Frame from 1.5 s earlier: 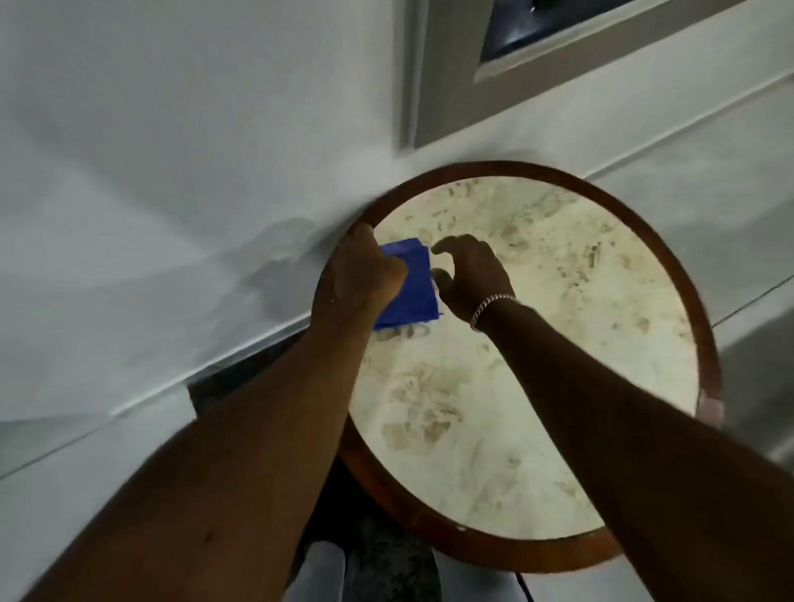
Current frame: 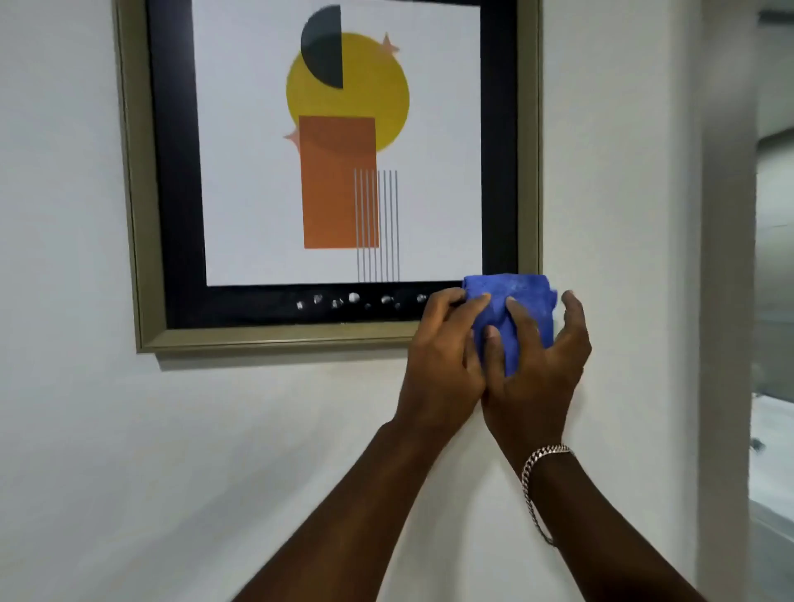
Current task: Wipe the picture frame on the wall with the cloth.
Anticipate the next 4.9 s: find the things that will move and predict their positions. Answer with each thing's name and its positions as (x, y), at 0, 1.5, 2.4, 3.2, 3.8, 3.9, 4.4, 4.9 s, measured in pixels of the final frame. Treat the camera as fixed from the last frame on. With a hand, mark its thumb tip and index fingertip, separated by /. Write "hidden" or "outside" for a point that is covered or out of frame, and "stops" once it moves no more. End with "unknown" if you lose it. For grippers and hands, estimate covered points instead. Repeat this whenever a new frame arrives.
blue cloth: (510, 317) (432, 328) (391, 326) (347, 332) (316, 330) (340, 336) (280, 337) (280, 346)
left hand: (470, 324)/(475, 297) (353, 236)/(352, 157) (338, 235)/(335, 154) (315, 231)/(308, 147) (310, 226)/(300, 143) stops
right hand: (498, 331)/(516, 302) (399, 326)/(419, 294) (357, 309)/(378, 291) (322, 319)/(339, 303) (280, 314)/(296, 302) (305, 325)/(319, 312) (245, 329)/(261, 315) (222, 336)/(255, 310)

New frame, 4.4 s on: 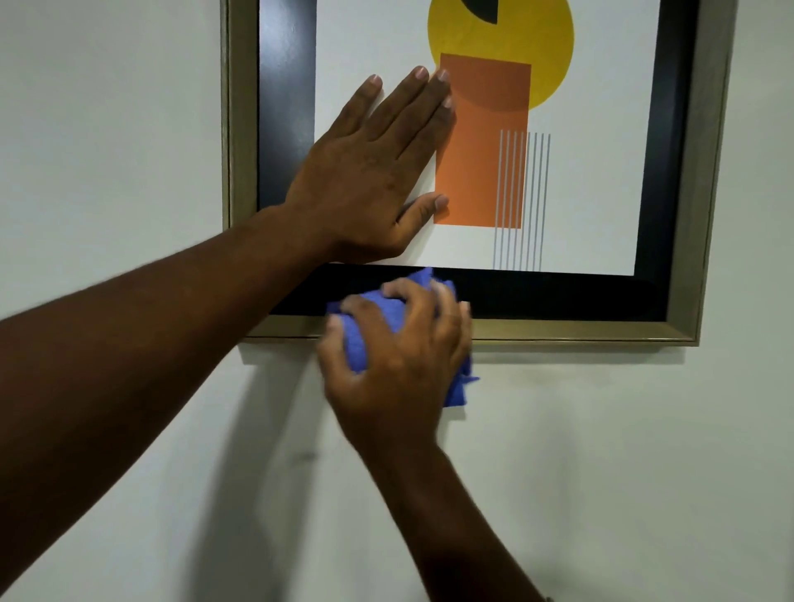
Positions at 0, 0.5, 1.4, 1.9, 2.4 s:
blue cloth: (399, 333) (400, 344) (384, 322) (451, 341) (575, 390)
left hand: (445, 191)/(446, 86) (446, 191)/(449, 84) (433, 169)/(427, 63) (431, 268)/(416, 175) (540, 409)/(535, 378)
right hand: (359, 320)/(373, 303) (333, 328)/(366, 297) (336, 286)/(358, 283) (455, 354)/(442, 305) (564, 425)/(626, 356)

